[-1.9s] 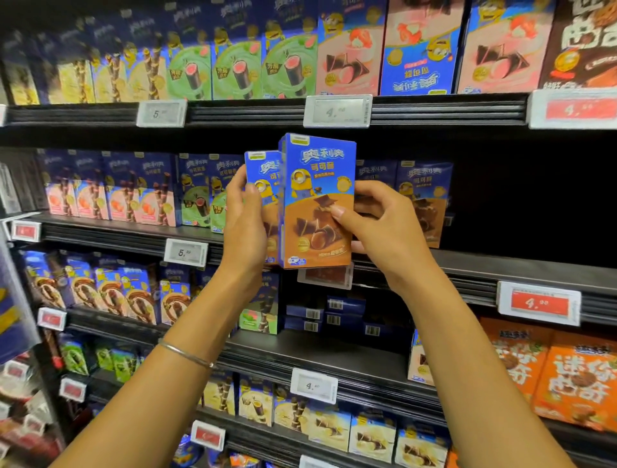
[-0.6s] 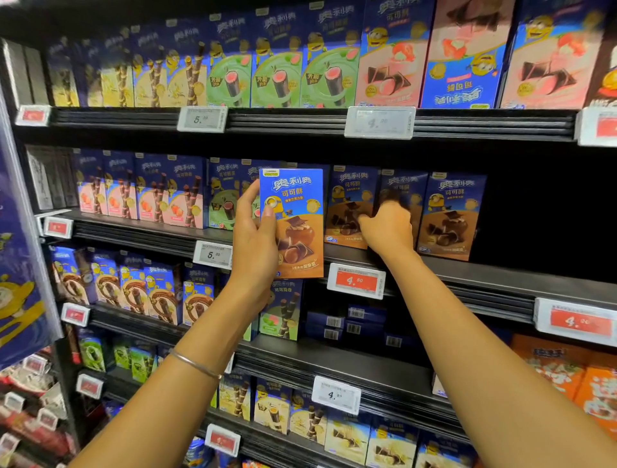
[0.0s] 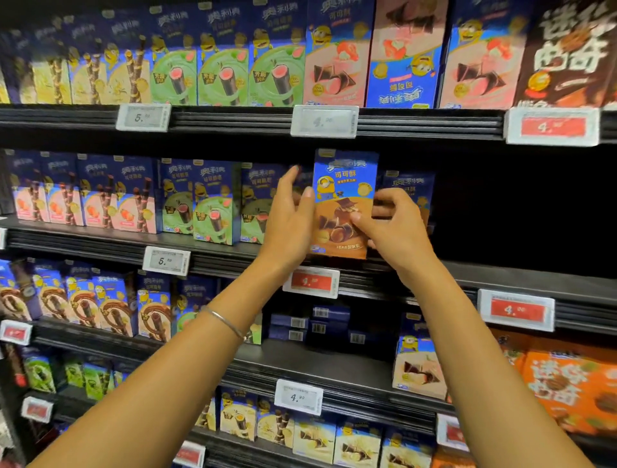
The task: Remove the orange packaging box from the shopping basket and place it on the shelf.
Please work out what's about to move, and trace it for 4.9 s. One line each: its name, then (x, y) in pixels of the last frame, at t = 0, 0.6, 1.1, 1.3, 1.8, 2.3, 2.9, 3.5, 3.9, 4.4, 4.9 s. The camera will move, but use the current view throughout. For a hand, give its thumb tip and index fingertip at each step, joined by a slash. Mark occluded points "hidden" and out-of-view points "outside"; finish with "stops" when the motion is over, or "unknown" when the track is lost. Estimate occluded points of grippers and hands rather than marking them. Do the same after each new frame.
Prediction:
blue and orange Oreo box: (344, 204) (364, 212) (356, 210) (358, 209) (358, 209) (358, 209) (358, 209) hidden hidden hidden hidden
left hand: (305, 190)/(296, 168) (312, 203)/(331, 156) (325, 201)/(331, 153) (344, 202)/(337, 145) (364, 225)/(356, 159) (362, 223)/(354, 163) (331, 246)/(307, 205) outside outside outside outside
right hand: (351, 213)/(368, 197) (373, 218)/(389, 218) (370, 220)/(381, 219) (370, 209)/(412, 209) (368, 230)/(388, 230) (371, 232)/(386, 235) (410, 246)/(432, 220) outside outside outside outside

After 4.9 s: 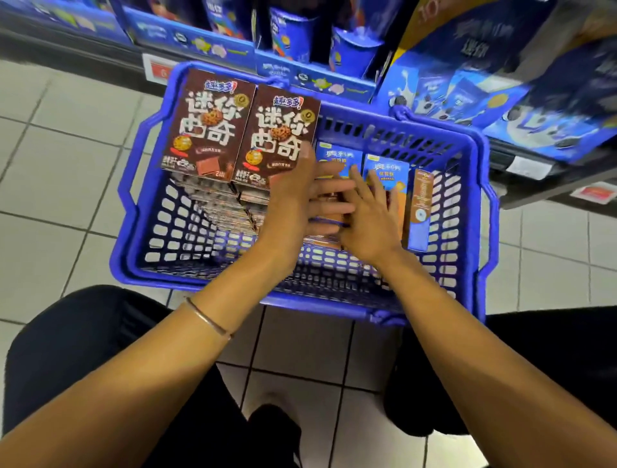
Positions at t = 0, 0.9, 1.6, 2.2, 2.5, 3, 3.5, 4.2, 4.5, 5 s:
blue and orange Oreo box: (335, 188) (326, 135) (323, 130) (321, 123) (314, 118) (280, 123) hidden hidden hidden hidden
blue and orange Oreo box: (385, 196) (385, 196) (383, 197) (390, 174) (410, 107) (332, 113) (307, 94) (318, 96) (322, 95) (326, 100)
left hand: (302, 143)/(343, 167) (319, 110)/(350, 129) (311, 116)/(335, 125) (287, 93)/(334, 107) (273, 86)/(316, 100) (280, 79)/(311, 93) (288, 92)/(286, 90) (294, 99)/(297, 96) (297, 96)/(299, 94) (303, 99)/(304, 94)
right hand: (328, 226)/(339, 175) (323, 205)/(340, 151) (347, 221)/(384, 198) (360, 201)/(401, 165) (386, 165)/(438, 111) (301, 187)/(356, 107) (375, 152)/(382, 152) (339, 219)/(384, 206) (349, 204)/(384, 202) (363, 200)/(391, 194)

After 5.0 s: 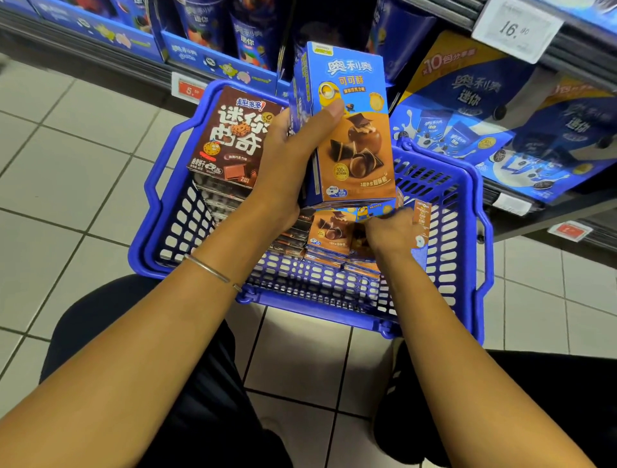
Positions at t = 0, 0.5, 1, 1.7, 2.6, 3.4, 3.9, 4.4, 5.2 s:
blue and orange Oreo box: (374, 227) (380, 220) (461, 108) (361, 81) (355, 80) (345, 77) (330, 104) (341, 99) hidden
blue and orange Oreo box: hidden hidden (370, 237) (370, 237) (370, 235) (466, 72) (401, 55) (418, 58) hidden
left hand: (337, 118)/(330, 117) (337, 120)/(330, 120) (331, 115)/(318, 110) (291, 83)/(341, 106) (282, 87)/(335, 110) (279, 85)/(329, 105) (308, 84)/(323, 134) (319, 88)/(332, 109) unknown
right hand: (368, 220)/(393, 217) (377, 214)/(400, 202) (471, 141)/(460, 124) (391, 109)/(374, 98) (337, 227)/(353, 228) (488, 103)/(443, 90) (416, 88)/(376, 94) (429, 97)/(387, 103) unknown

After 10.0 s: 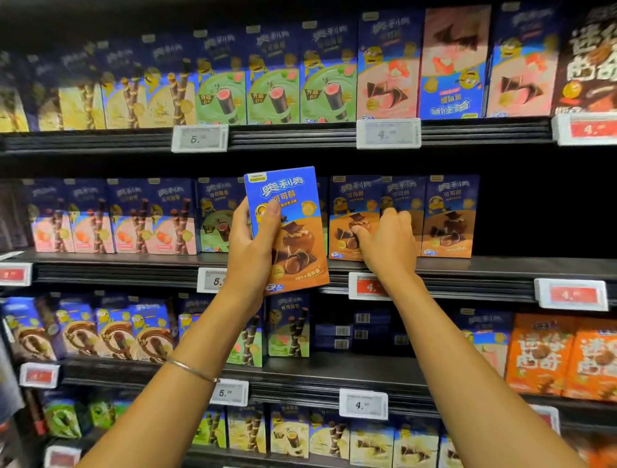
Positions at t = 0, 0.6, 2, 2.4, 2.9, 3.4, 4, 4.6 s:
blue and orange Oreo box: hidden hidden hidden hidden hidden (435, 210) (460, 219) (455, 219)
blue and orange Oreo box: (287, 230) (345, 225) (437, 218) (427, 218) (453, 218) stops
blue and orange Oreo box: (354, 218) (374, 213) stops
left hand: (275, 203)/(272, 202) (318, 198)/(308, 198) (334, 205)/(315, 193) (340, 206)/(321, 195) (349, 210)/(329, 197) (386, 202)/(365, 184) (404, 236)/(335, 189) (397, 235)/(329, 197)
right hand: (356, 225)/(381, 219) (345, 231)/(353, 215) (413, 226)/(432, 213) (406, 227)/(428, 216) (418, 215)/(437, 201) (455, 222)/(459, 207) (480, 232)/(484, 217) (458, 236)/(470, 220)

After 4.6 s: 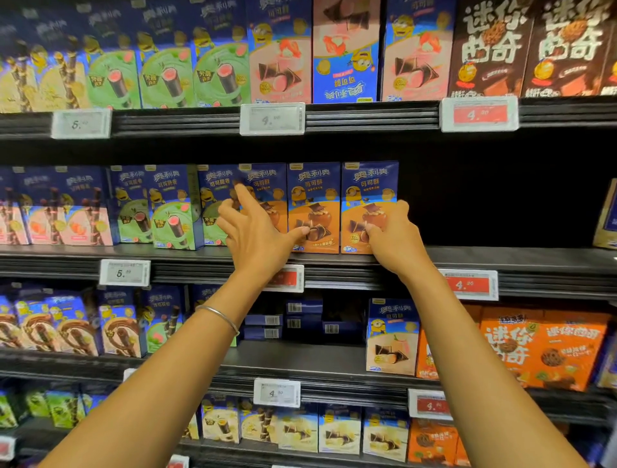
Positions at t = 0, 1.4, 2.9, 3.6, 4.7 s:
left hand: (309, 225)/(238, 186) (310, 226)/(252, 200) outside outside outside
right hand: (371, 225)/(385, 209) (365, 224)/(382, 211) outside outside outside

